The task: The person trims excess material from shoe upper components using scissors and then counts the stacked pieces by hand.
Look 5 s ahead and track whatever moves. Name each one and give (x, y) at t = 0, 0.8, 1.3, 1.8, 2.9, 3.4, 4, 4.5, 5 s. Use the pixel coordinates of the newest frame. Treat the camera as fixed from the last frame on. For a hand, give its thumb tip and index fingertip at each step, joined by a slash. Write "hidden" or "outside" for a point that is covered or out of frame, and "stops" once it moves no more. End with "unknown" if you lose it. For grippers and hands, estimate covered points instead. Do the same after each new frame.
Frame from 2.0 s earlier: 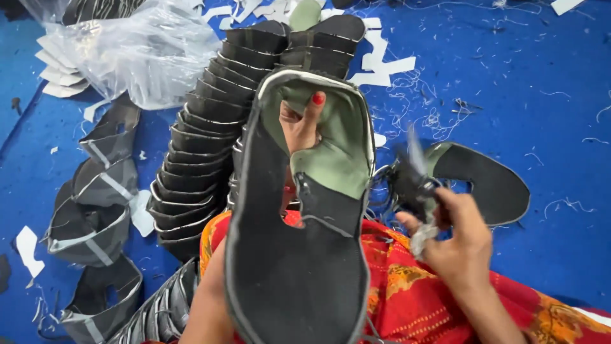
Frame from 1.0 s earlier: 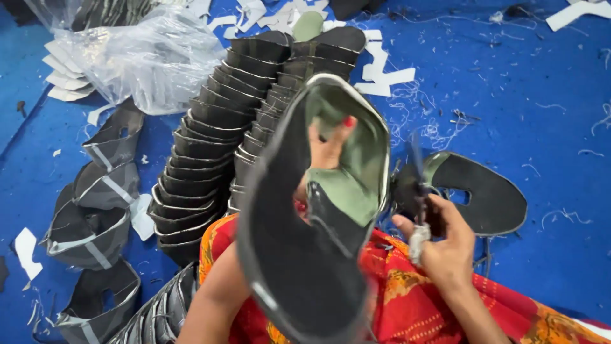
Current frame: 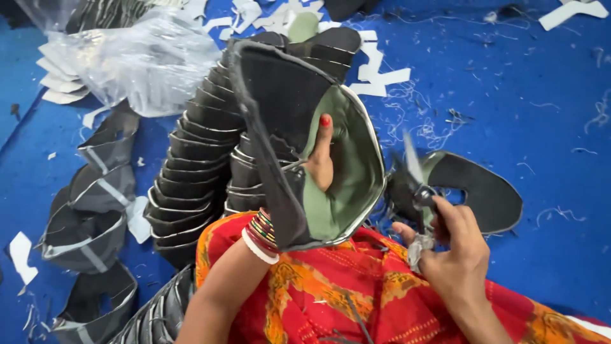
black-handled metal scissors: (421, 194) (419, 191) (419, 192) (490, 168) (606, 158) (608, 149) (454, 189) (429, 210) (433, 212)
black shoe upper with green lining: (301, 153) (309, 163) (301, 155) (355, 144) (410, 198) (416, 214) (332, 174) (299, 182) (300, 182)
left hand: (331, 133)/(312, 115) (342, 130)/(337, 123) (361, 151)/(362, 143) (397, 188)/(399, 227) (369, 230)/(380, 217) (376, 240)/(391, 228) (282, 107)/(322, 109) (249, 102)/(279, 98) (251, 103)/(275, 97)
right hand: (397, 227)/(432, 198) (400, 221)/(425, 195) (401, 224)/(425, 197) (443, 207)/(464, 179) (510, 177)/(567, 168) (528, 174)/(559, 168) (430, 216)/(454, 182) (422, 235)/(444, 198) (437, 231)/(438, 203)

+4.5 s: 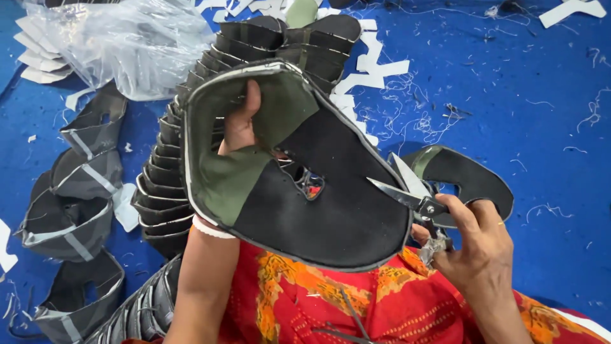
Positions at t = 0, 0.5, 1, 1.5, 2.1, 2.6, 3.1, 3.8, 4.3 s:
black-handled metal scissors: (427, 205) (430, 207) (454, 193) (482, 74) (319, 27) (435, 125) (449, 130) (409, 175) (416, 193)
black shoe upper with green lining: (298, 172) (298, 172) (329, 164) (404, 106) (317, 20) (342, 23) stops
black shoe upper with green lining: (458, 182) (458, 182) (458, 182) (458, 182) (458, 182) (458, 182) (390, 152) (309, 191) (173, 172)
left hand: (250, 86)/(281, 84) (252, 87)/(277, 83) (301, 109)/(316, 92) (350, 141)/(338, 125) (344, 178)/(332, 167) (355, 170)/(350, 156) (372, 164)/(397, 122) (294, 92)/(297, 91) (331, 175)/(343, 142)
right hand: (418, 230)/(443, 194) (433, 226)/(436, 199) (444, 216)/(464, 193) (425, 132)/(456, 104) (312, 47)/(321, 37) (406, 151)/(441, 145) (416, 172)/(426, 158) (388, 209)/(417, 171) (409, 206)/(426, 184)

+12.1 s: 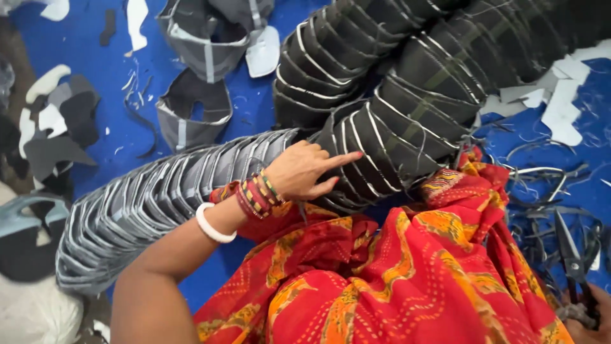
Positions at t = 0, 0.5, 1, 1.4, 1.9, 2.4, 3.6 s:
black-handled metal scissors: hidden (559, 268) (564, 277) (558, 282) (557, 286) (551, 284) (538, 268)
left hand: (334, 180)/(361, 149) (349, 172)/(351, 163) (414, 152)/(427, 120) (421, 142)/(411, 135) (476, 106)/(486, 51) (487, 86)/(472, 82) (568, 28)/outside

